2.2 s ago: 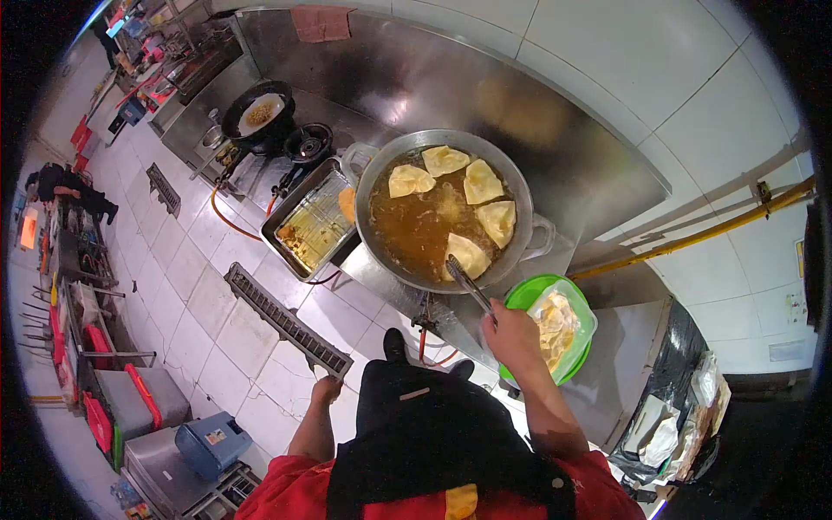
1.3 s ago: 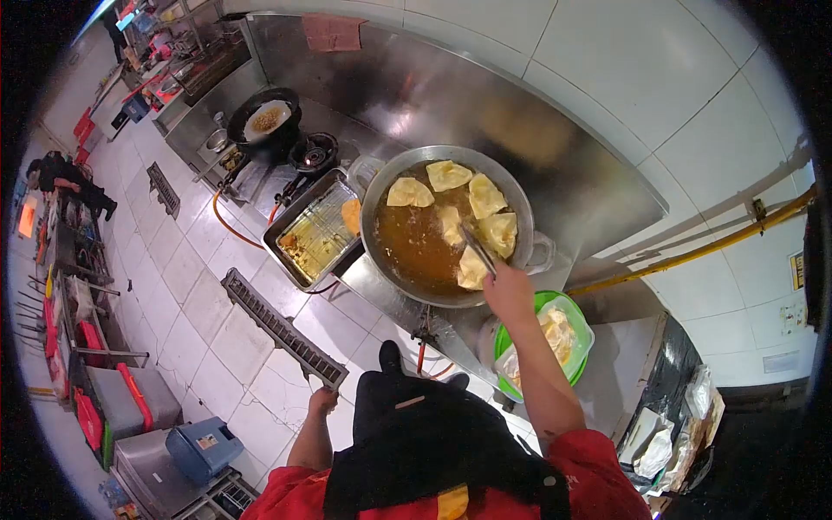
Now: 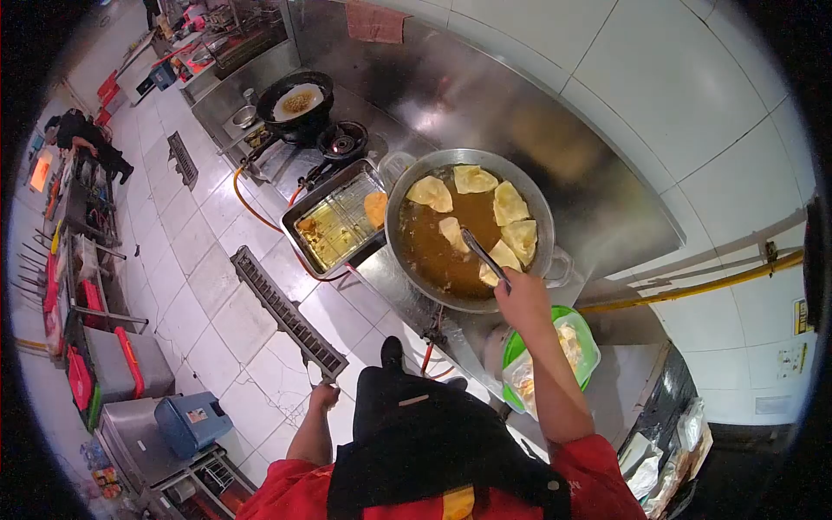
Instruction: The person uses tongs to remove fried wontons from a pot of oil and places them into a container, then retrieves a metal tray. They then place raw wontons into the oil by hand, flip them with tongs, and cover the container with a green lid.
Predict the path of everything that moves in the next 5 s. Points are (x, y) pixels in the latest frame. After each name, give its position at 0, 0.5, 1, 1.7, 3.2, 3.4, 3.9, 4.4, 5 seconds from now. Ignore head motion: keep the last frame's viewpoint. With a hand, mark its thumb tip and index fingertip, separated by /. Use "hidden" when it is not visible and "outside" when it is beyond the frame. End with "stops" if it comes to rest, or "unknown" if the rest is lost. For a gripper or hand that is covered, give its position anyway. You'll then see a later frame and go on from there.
metal tongs: (485, 257) (460, 282) (466, 259) (496, 284) (490, 315) (492, 334) (499, 323) (501, 320) (512, 326)
folded wonton: (454, 234) (434, 248) (440, 239) (477, 220) stops
folded wonton: hidden hidden hidden hidden (579, 342) (559, 303) (427, 236) stops
left hand: (337, 389)/(334, 393) (337, 390)/(334, 398) (336, 394)/(334, 403) (355, 289)/(352, 289) (595, 351)/(595, 340) (578, 307)/(577, 294) (458, 228)/(462, 210) (569, 345)/(574, 344) (566, 334)/(572, 326)
right hand: (503, 282)/(505, 278) (481, 310)/(487, 297) (483, 287)/(489, 281) (500, 314)/(504, 307) (489, 366)/(496, 355) (491, 364)/(499, 345) (501, 360)/(511, 343) (498, 370)/(500, 365) (505, 376)/(506, 375)

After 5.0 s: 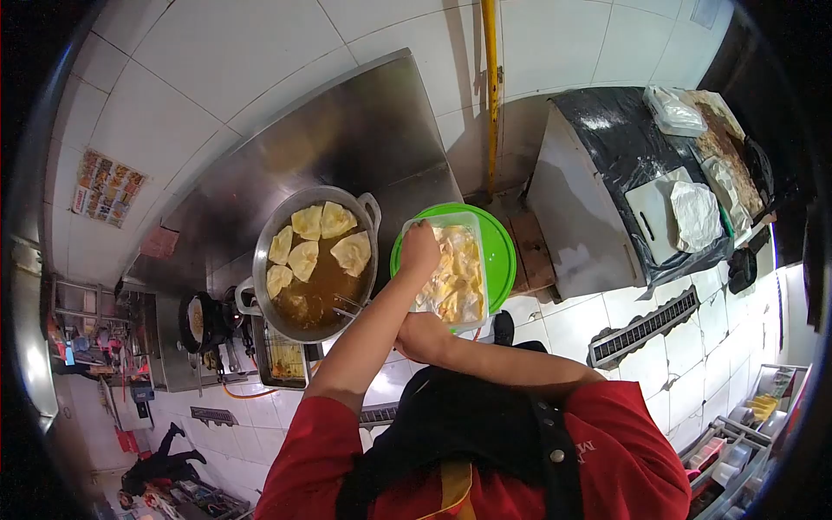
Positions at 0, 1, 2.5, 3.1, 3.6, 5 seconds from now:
metal tongs: (351, 308) (350, 303) (290, 301) (285, 313) (291, 307) (324, 299)
folded wonton: hidden (422, 238) (314, 292) (314, 292) (314, 292) (327, 290)
left hand: (428, 239)/(425, 228) (417, 229)/(415, 227) (378, 424)/(371, 427) (389, 432)/(391, 439) (393, 432)/(394, 436) (390, 425)/(391, 428)
right hand: (396, 337)/(401, 333) (393, 330)/(396, 322) (310, 308)/(312, 298) (305, 321)/(306, 307) (312, 314)/(314, 302) (347, 311)/(345, 295)

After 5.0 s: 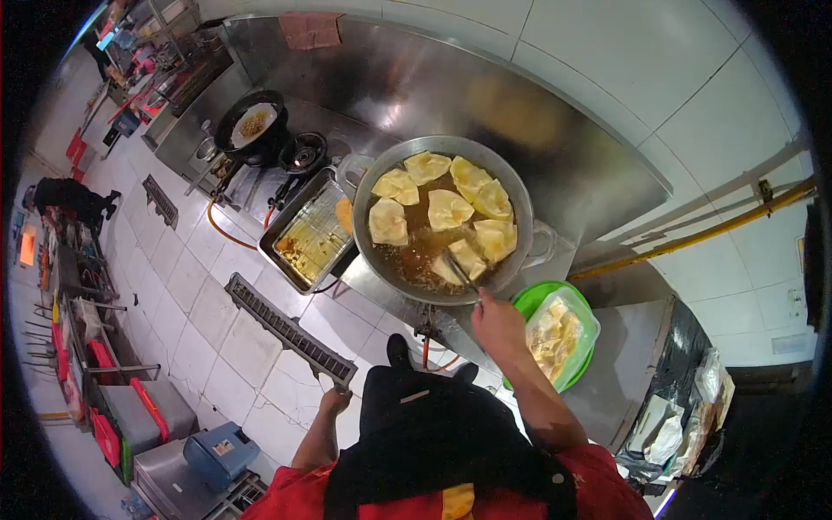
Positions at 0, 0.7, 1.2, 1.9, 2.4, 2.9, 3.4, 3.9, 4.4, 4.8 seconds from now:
metal tongs: (463, 276) (463, 277) (487, 274) (475, 289) (500, 304) (506, 329) (503, 309) (525, 300) (517, 302) (477, 289)
folded wonton: (458, 263) (450, 260) (403, 250) stops
folded wonton: hidden hidden hidden hidden hidden (545, 306) (468, 221) (450, 259) stops
left hand: (351, 391)/(344, 391) (352, 400)/(344, 400) (343, 404)/(339, 405) (583, 331)/(587, 323) (565, 324)/(563, 320) (596, 328)/(596, 324) (507, 229)/(503, 222) (469, 327)/(456, 316) (350, 408)/(337, 405) (355, 423)/(346, 423)
right hand: (478, 308)/(484, 292) (480, 313)/(486, 295) (497, 308)/(503, 293) (488, 343)/(487, 340) (504, 358)/(503, 352) (508, 352)/(514, 336) (505, 352)/(515, 331) (528, 342)/(536, 324) (530, 339)/(535, 322) (494, 316)/(497, 300)

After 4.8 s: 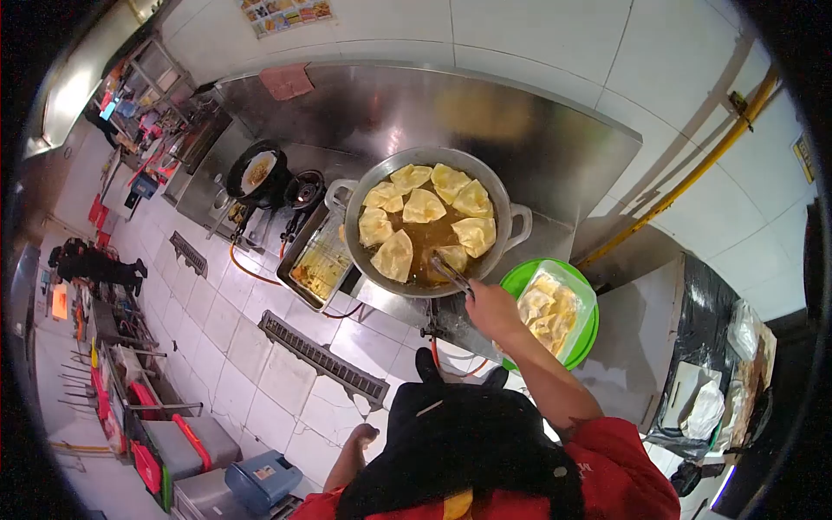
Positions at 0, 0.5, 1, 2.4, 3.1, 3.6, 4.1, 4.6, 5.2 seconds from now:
metal tongs: (451, 273) (487, 255) (476, 256) (456, 272) (438, 255) (420, 224) (405, 187) (377, 209) (385, 236)
folded wonton: (422, 207) (422, 207) (422, 207) (422, 207) (422, 207) (410, 211) (423, 226) stops
left hand: (379, 431)/(372, 431) (380, 415)/(375, 414) (372, 408)/(371, 409) (359, 394)/(360, 388) (356, 403)/(356, 397) (347, 387)/(346, 385) (354, 420)/(353, 415) (363, 436)/(360, 432) (344, 399)/(344, 394)
right hand: (470, 296)/(474, 281) (502, 277)/(508, 265) (491, 283)/(499, 267) (472, 303)/(481, 295) (450, 282)/(459, 271) (432, 245)/(443, 241) (416, 203)/(426, 199) (389, 222)/(397, 212) (396, 255)/(402, 244)

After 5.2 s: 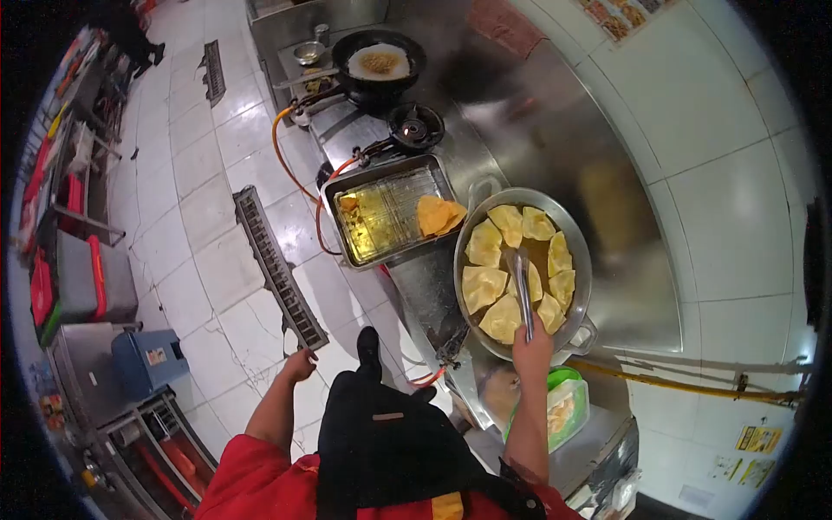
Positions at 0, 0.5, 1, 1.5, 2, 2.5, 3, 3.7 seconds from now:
metal tongs: (523, 292) (524, 321) (519, 371) (497, 372) (505, 322) (520, 310) (484, 272) (516, 241)
left hand: (314, 366)/(316, 358) (303, 362)/(302, 356) (293, 343)/(294, 327) (245, 366)/(238, 353) (255, 290)/(253, 286) (285, 253)/(284, 250) (271, 274)/(274, 270) (267, 267)/(266, 269)
right hand: (525, 323)/(530, 312) (524, 354)/(532, 344) (506, 399)/(502, 396) (486, 401)/(481, 405) (491, 349)/(503, 350) (502, 336)/(511, 336) (470, 306)/(484, 302) (504, 267)/(512, 267)

